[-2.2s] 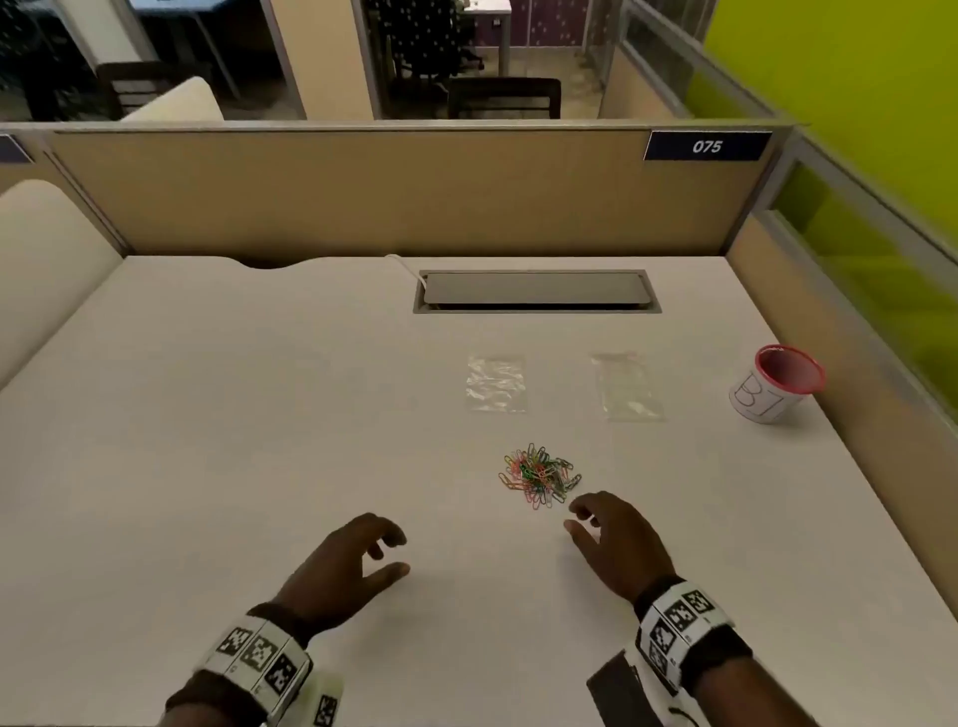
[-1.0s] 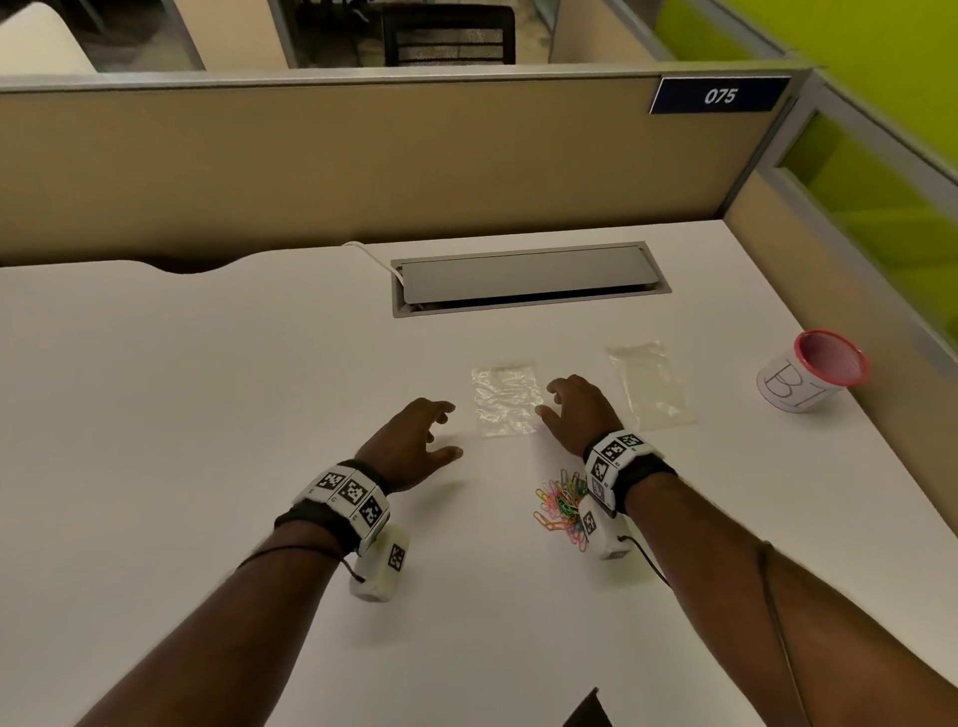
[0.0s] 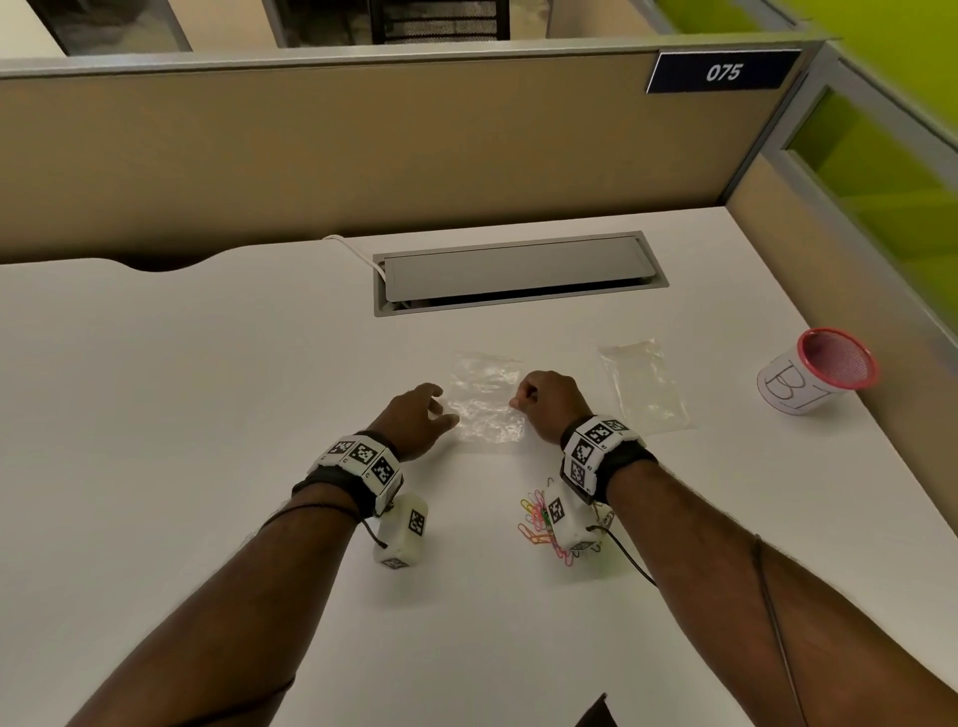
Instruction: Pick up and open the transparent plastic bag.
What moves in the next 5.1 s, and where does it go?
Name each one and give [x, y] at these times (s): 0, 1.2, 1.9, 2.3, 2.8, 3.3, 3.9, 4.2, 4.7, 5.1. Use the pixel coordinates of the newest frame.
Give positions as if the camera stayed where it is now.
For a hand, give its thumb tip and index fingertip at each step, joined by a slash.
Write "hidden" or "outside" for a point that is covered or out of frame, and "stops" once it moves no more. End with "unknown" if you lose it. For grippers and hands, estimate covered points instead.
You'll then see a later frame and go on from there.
transparent plastic bag: [488, 399] [472, 470] [477, 498] [502, 485] [504, 487] [504, 490] [504, 483] [510, 475] [505, 476] [490, 491]
left hand: [455, 417]/[441, 398] [420, 482]/[427, 487] [429, 501]/[437, 508] [444, 501]/[454, 466] [531, 539]/[478, 426] [496, 475]/[482, 500] [469, 486]/[467, 485] [500, 483]/[498, 465] [542, 553]/[505, 427] [492, 539]/[480, 449]
right hand: [518, 400]/[525, 406] [500, 445]/[502, 409] [515, 494]/[503, 466] [537, 481]/[514, 484] [512, 501]/[509, 494] [508, 493]/[515, 493] [536, 474]/[529, 466] [500, 460]/[505, 446] [529, 467]/[509, 451] [504, 484]/[495, 476]

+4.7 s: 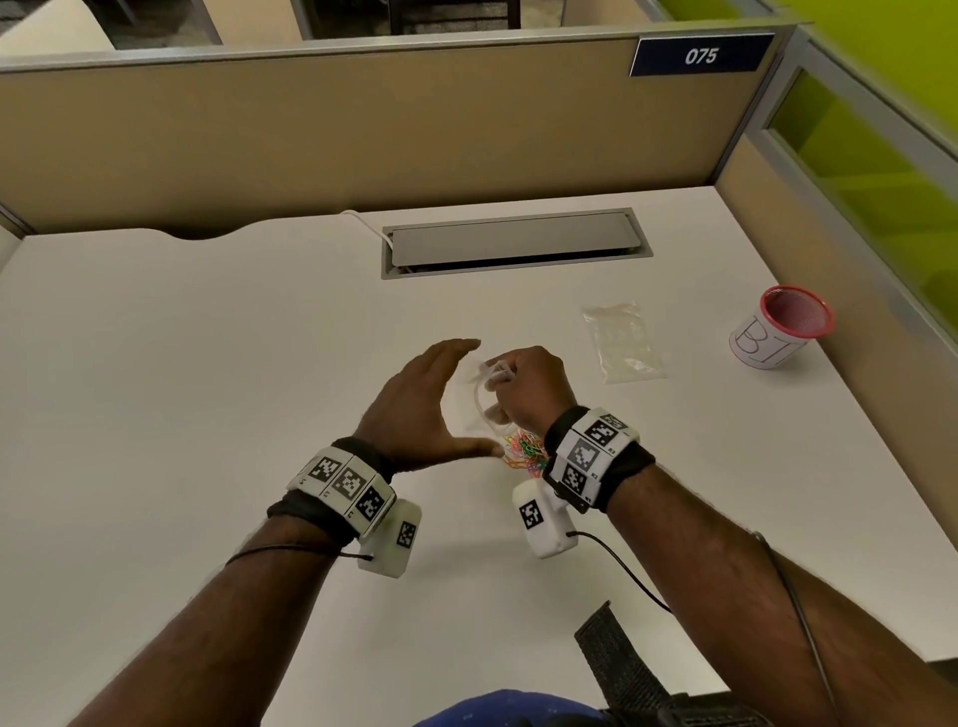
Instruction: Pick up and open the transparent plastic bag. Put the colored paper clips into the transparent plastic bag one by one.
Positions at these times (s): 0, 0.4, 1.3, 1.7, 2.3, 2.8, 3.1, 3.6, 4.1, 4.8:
transparent plastic bag: [482, 396] [468, 407] [458, 414] [461, 422] [468, 413] [478, 413] [474, 413] [473, 399] [459, 413] [461, 417]
left hand: [502, 442]/[479, 346] [469, 447]/[462, 375] [464, 451]/[453, 394] [468, 458]/[456, 404] [473, 451]/[460, 401] [493, 446]/[480, 392] [488, 444]/[477, 390] [482, 436]/[466, 385] [467, 446]/[452, 396] [467, 455]/[453, 404]
right hand: [503, 388]/[486, 376] [479, 398]/[471, 391] [543, 461]/[538, 427] [542, 456]/[530, 438] [543, 406]/[539, 396] [495, 390]/[491, 379] [488, 385]/[484, 372] [497, 374]/[497, 349] [545, 468]/[532, 427] [543, 436]/[535, 437]

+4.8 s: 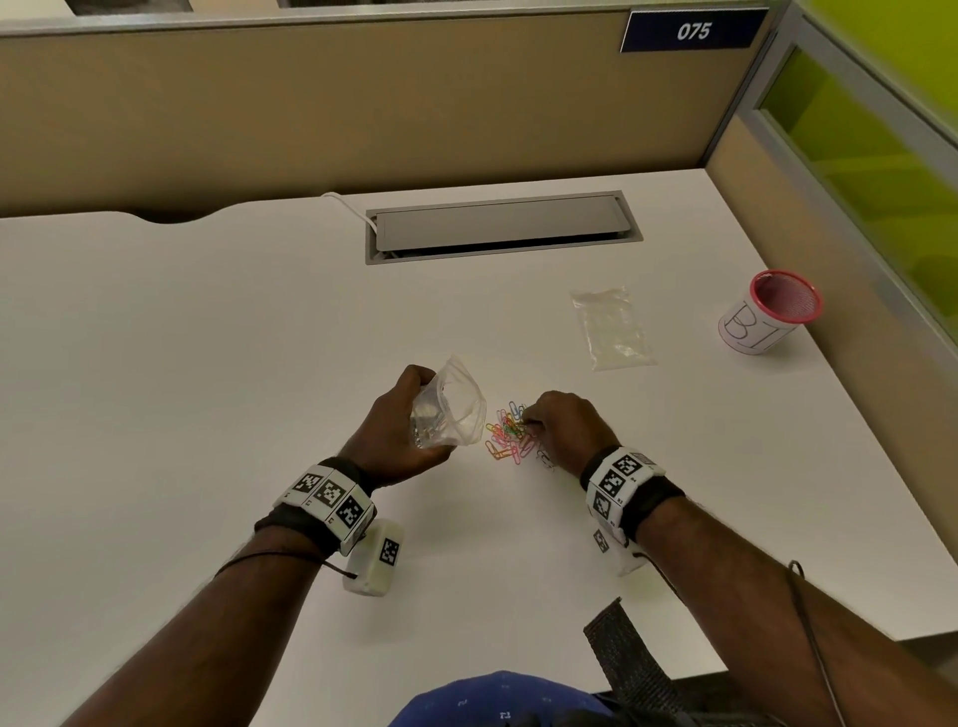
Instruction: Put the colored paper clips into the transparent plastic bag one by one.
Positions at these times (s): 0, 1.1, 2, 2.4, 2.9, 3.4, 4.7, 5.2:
transparent plastic bag: [448, 406] [456, 393] [457, 391] [461, 393] [454, 388] [451, 382] stops
left hand: [454, 445]/[439, 393] [468, 429]/[449, 376] [468, 425]/[450, 376] [472, 429]/[450, 378] [476, 452]/[435, 350] [395, 346]/[434, 344] [465, 436]/[444, 360] [475, 430]/[455, 365]
right hand: [531, 424]/[524, 425] [482, 375]/[482, 361] [479, 368]/[477, 353] [472, 388]/[488, 362] [479, 375]/[460, 362] [450, 386]/[451, 351] [461, 393]/[467, 338] [461, 389]/[455, 347]

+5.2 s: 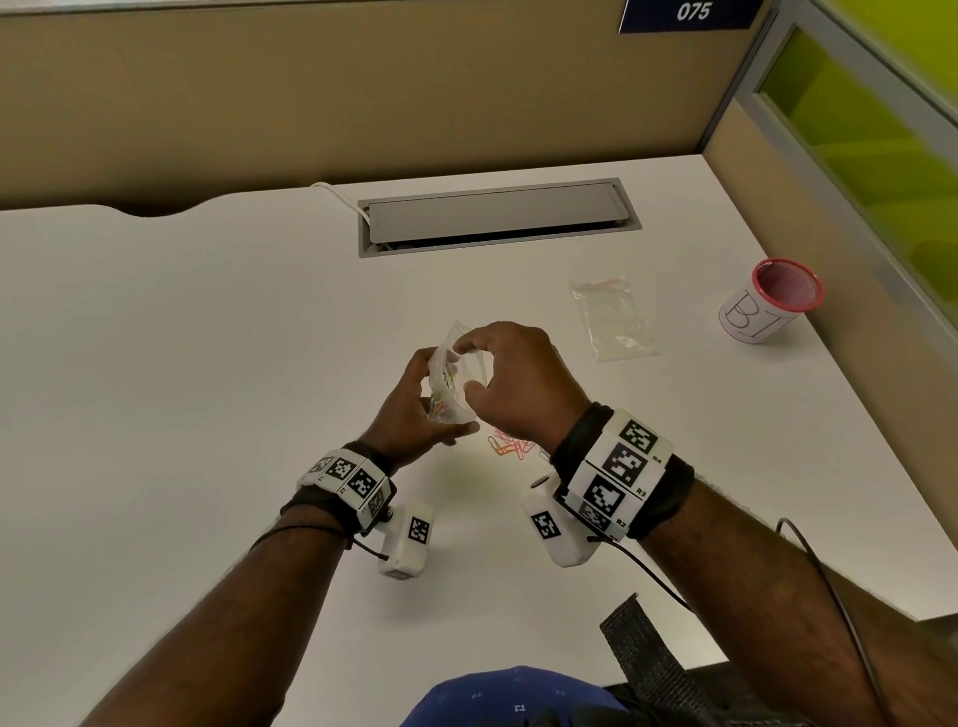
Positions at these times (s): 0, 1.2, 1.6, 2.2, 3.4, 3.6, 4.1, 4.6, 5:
left hand: [480, 428]/[457, 361] [471, 426]/[444, 369] [471, 431]/[443, 372] [472, 431]/[441, 370] [477, 416]/[447, 366] [480, 415]/[448, 365] [472, 418]/[443, 369] [466, 419]/[438, 370] [474, 422]/[448, 371]
right hand: [467, 387]/[458, 344] [527, 376]/[529, 361] [516, 448]/[503, 406] [526, 407]/[518, 407] [461, 368]/[457, 347] [460, 359]/[459, 331] [510, 352]/[515, 343] [552, 454]/[528, 418] [552, 434]/[547, 435]

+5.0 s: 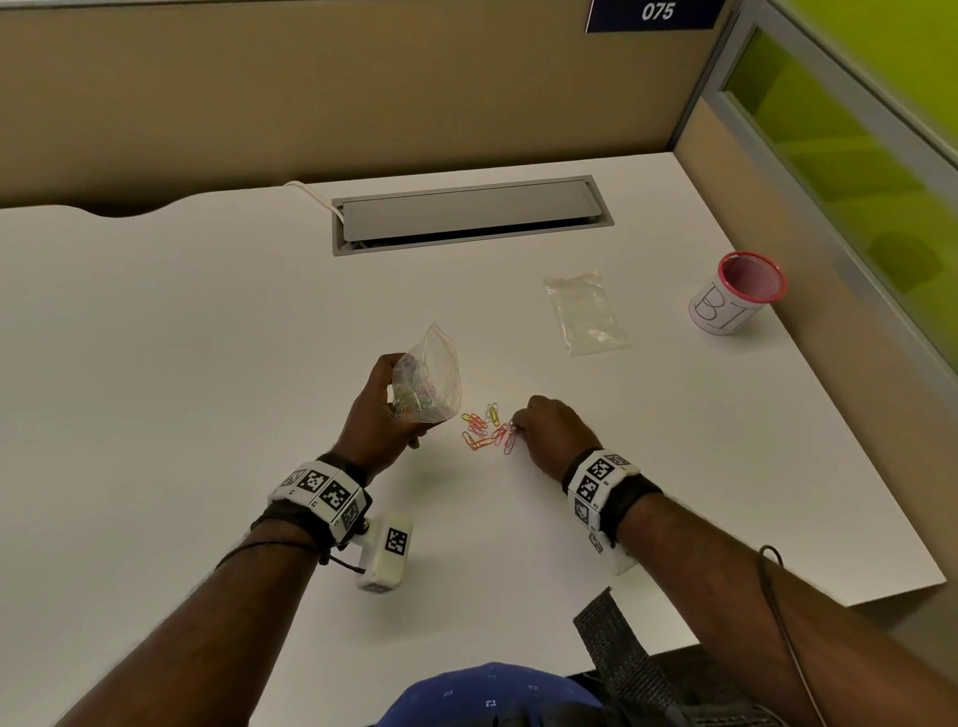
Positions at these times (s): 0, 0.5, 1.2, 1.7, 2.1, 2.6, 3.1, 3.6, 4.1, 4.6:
transparent plastic bag: [427, 378] [435, 387] [444, 388] [440, 385] [428, 385] [423, 384] [428, 388] [438, 390] [445, 385] [445, 379]
left hand: [445, 416]/[418, 366] [453, 424]/[428, 374] [465, 424]/[436, 375] [454, 421]/[429, 373] [442, 422]/[416, 375] [432, 424]/[412, 371] [434, 428]/[417, 374] [443, 429]/[427, 380] [455, 421]/[437, 372] [450, 414]/[436, 367]
right hand: [525, 428]/[521, 429] [512, 366]/[513, 357] [462, 366]/[465, 357] [476, 351]/[471, 346] [500, 412]/[504, 390] [479, 448]/[468, 416] [512, 430]/[506, 427] [495, 346]/[493, 337] [464, 346]/[461, 340] [474, 351]/[464, 336]

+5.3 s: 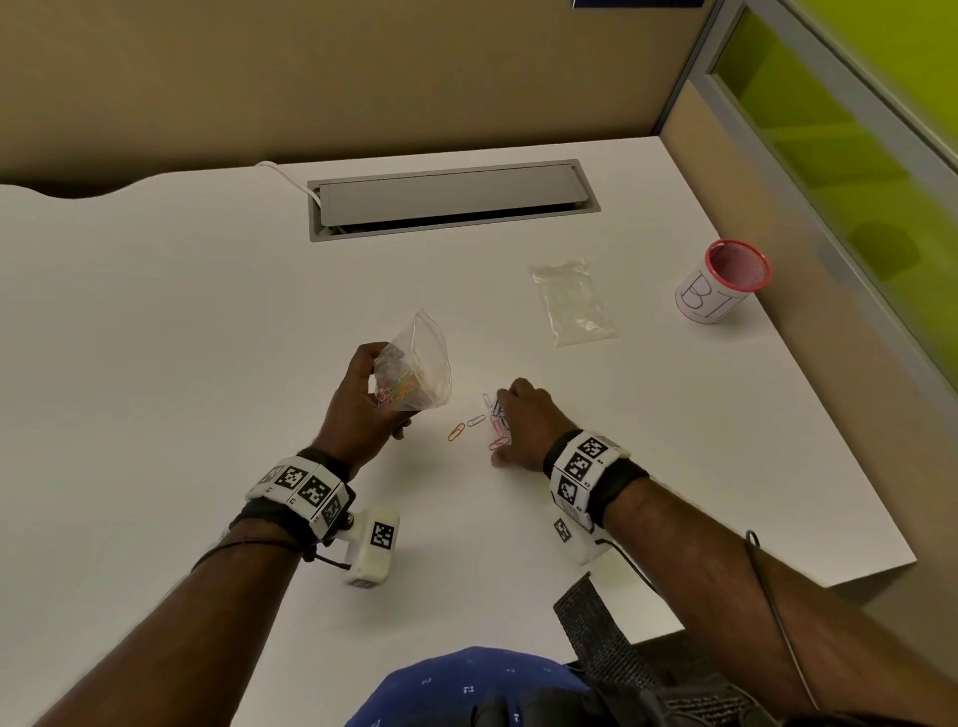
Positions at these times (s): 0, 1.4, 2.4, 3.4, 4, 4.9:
right hand: [490, 458]/[505, 410] [459, 434]/[456, 420] [492, 416]/[489, 420] [448, 346]/[444, 331] [488, 400]/[491, 378] [488, 427]/[504, 417]

